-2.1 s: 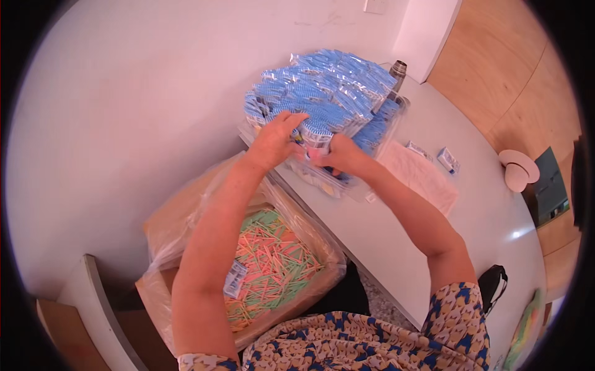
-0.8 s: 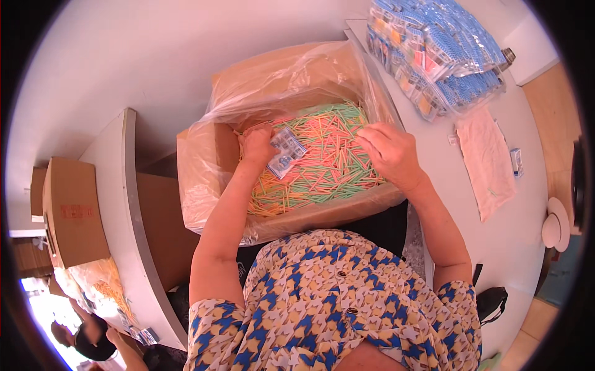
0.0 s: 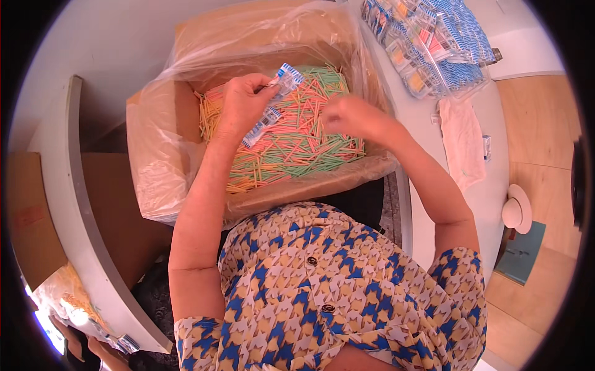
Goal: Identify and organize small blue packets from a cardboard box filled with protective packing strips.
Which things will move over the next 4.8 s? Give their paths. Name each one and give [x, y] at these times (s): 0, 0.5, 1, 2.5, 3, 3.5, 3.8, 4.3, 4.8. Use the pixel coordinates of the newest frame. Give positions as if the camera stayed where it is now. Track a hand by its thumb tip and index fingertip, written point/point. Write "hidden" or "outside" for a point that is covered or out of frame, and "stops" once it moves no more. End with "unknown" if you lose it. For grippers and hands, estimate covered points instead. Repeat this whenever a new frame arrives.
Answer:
small blue and white packet: [285, 81] [291, 82] [282, 83] [288, 91] [302, 113] [301, 106] [282, 73] [287, 72] [307, 108]
bunch of green sticks: hidden hidden hidden outside [300, 68] [282, 8] [302, 10] [313, 44] [307, 68]
left hand: [275, 89]/[276, 87] [284, 86]/[285, 88] [274, 82]/[273, 91] [283, 92]/[287, 95] [295, 107]/[301, 104] [296, 101]/[297, 106] [271, 75]/[272, 77] [281, 80]/[281, 76] [298, 104]/[301, 104]
right hand: [326, 123]/[328, 119] [337, 152]/[333, 135] [340, 140]/[334, 134] outside/[351, 8] [295, 38]/[297, 62] [266, 0]/[282, 9] outside/[294, 7] [287, 29]/[303, 48] [288, 55]/[290, 67]

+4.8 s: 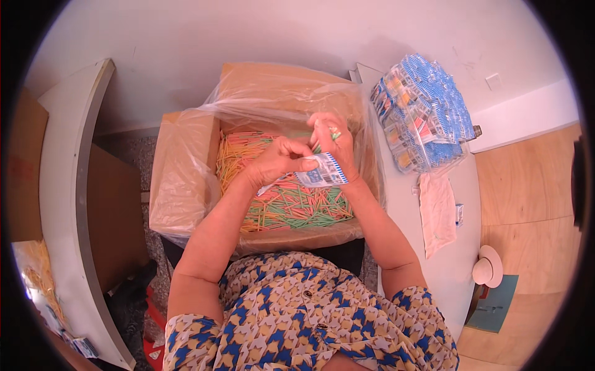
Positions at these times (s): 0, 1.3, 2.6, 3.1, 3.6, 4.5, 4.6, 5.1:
small blue and white packet: [322, 171] [323, 158] [440, 213] stops
small blue and white packet: hidden hidden [263, 165] [264, 165] [269, 146] [280, 145] stops
bunch of green sticks: [327, 138] [358, 157] hidden hidden hidden hidden hidden hidden
left hand: [315, 166]/[316, 166] [311, 160]/[315, 155] [251, 167]/[247, 150] [253, 170]/[248, 156] [262, 147]/[257, 146] [273, 147]/[268, 145] stops
right hand: [316, 125]/[313, 134] [359, 130]/[361, 142] [445, 216]/[449, 207] [369, 195]/[369, 191] [318, 151]/[318, 144] [308, 192]/[327, 184] [312, 195]/[333, 192] [312, 196]/[324, 193]

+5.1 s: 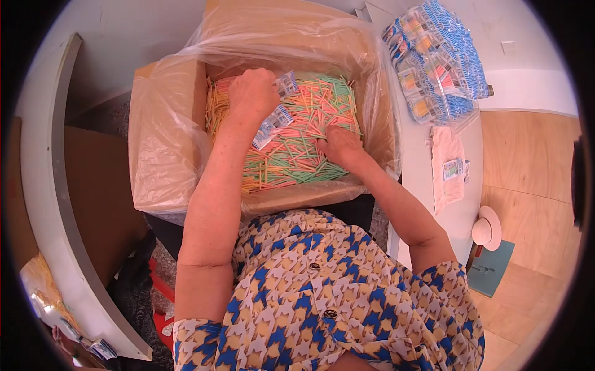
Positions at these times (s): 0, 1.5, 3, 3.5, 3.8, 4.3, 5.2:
small blue and white packet: [285, 85] [276, 80] [302, 101] [297, 77] [306, 93] [319, 85] [321, 83]
bunch of pale green and yellow sticks: hidden [319, 82] [375, 45] [358, 40] [372, 66] [404, 54] [363, 63]
left hand: [273, 87]/[270, 83] [266, 83]/[259, 85] [297, 100]/[301, 101] [295, 81]/[300, 81] [306, 92]/[310, 95] [310, 91]/[311, 90] [312, 91]/[314, 86]
right hand: [317, 144]/[331, 140] [310, 90]/[309, 94] [359, 30]/[351, 48] [348, 32]/[345, 49] [369, 53]/[360, 67] [398, 38]/[381, 55] [366, 35]/[350, 57]

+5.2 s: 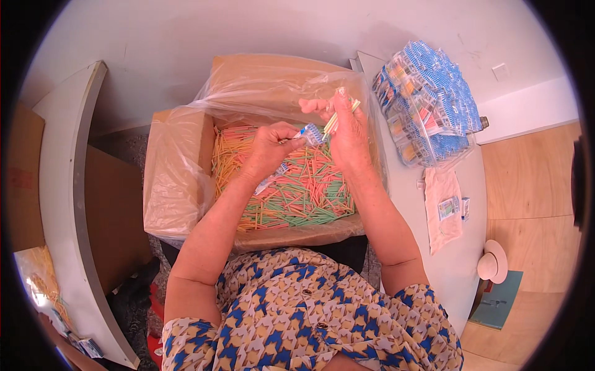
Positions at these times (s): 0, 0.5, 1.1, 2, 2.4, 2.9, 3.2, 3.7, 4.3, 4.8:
small blue and white packet: [311, 135] [315, 139] [307, 134] [313, 135] [398, 181] [460, 206] [449, 208] stops
small blue and white packet: hidden hidden hidden hidden [267, 169] [260, 164] [261, 161] [277, 152] [296, 140] [307, 147]
left hand: [302, 144]/[305, 139] [305, 146]/[308, 140] [303, 141]/[306, 137] [305, 144]/[309, 146] [267, 155]/[265, 145] [250, 168]/[245, 149] [248, 163]/[246, 153] [269, 152]/[268, 148] [291, 137]/[297, 137] [297, 149]/[299, 148]
right hand: [342, 92]/[330, 112] [343, 93]/[329, 108] [329, 99]/[317, 118] [319, 135]/[322, 112] [405, 180]/[411, 171] [454, 203]/[462, 200] [346, 171]/[347, 167] [336, 142]/[334, 140] [335, 143]/[334, 142] [356, 131]/[353, 131]

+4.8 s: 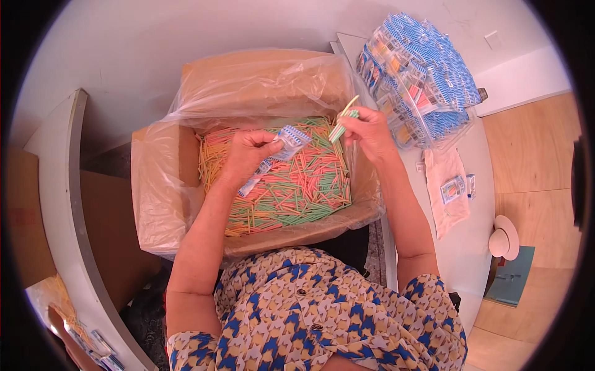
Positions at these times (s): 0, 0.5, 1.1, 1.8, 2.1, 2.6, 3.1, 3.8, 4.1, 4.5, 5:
small blue and white packet: [291, 142] [292, 149] [296, 154] [296, 154] [296, 152] [297, 153] [297, 145] stops
bunch of green sticks: [342, 126] [318, 133] [321, 130] [319, 132] [317, 135] [314, 140] hidden hidden hidden hidden hidden
single yellow stick: [350, 105] [322, 107] [328, 105] [324, 113] [320, 122] [298, 139] [256, 147] stops
few pale yellow-green sticks: hidden hidden hidden hidden hidden hidden hidden hidden [334, 133] [327, 146] [326, 134]
left hand: [280, 146]/[283, 144] [287, 152]/[292, 145] [287, 158]/[292, 151] [289, 156]/[293, 152] [287, 154]/[291, 151] [289, 153]/[295, 148] [287, 146]/[291, 146] stops
right hand: [342, 119]/[339, 119] [315, 126]/[313, 123] [318, 123]/[316, 121] [316, 128]/[316, 125] [315, 136]/[313, 131] [310, 149]/[307, 138] [319, 126]/[317, 123] [304, 160]/[306, 158] [336, 130]/[336, 132] [329, 141]/[328, 143] [321, 132]/[324, 132]

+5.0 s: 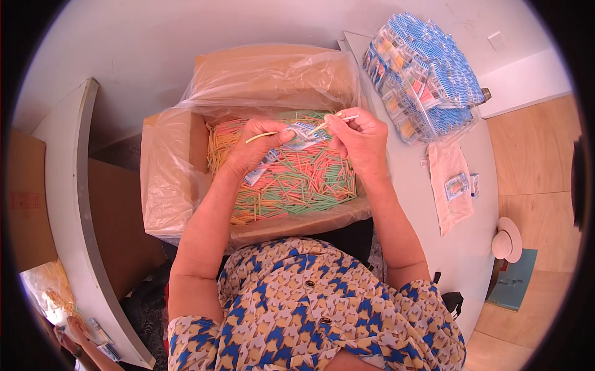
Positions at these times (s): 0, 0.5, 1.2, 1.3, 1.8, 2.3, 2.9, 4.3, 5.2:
small blue and white packet: [303, 136] [306, 133] hidden hidden hidden [318, 146] [382, 155] [457, 188] [457, 188]
small blue and white packet: [261, 168] [261, 168] [261, 168] [261, 168] [261, 168] [261, 168] [261, 168] [273, 151] [293, 123]
single yellow stick: [261, 136] [262, 135] [266, 138] [271, 138] [301, 135] [339, 132] hidden hidden hidden
left hand: [293, 135]/[296, 136] [293, 133]/[297, 133] [294, 140]/[295, 138] [291, 143]/[291, 138] [296, 144]/[299, 136] [308, 146]/[313, 144] [360, 153]/[363, 155] [260, 140]/[263, 137] [286, 120]/[291, 120]
right hand: [328, 121]/[330, 121] [332, 115]/[337, 120] [290, 138]/[285, 124] [274, 152]/[265, 140] [288, 142]/[288, 133] [352, 130]/[353, 124] [386, 163]/[391, 149] [334, 154]/[335, 140] [339, 173]/[335, 170]

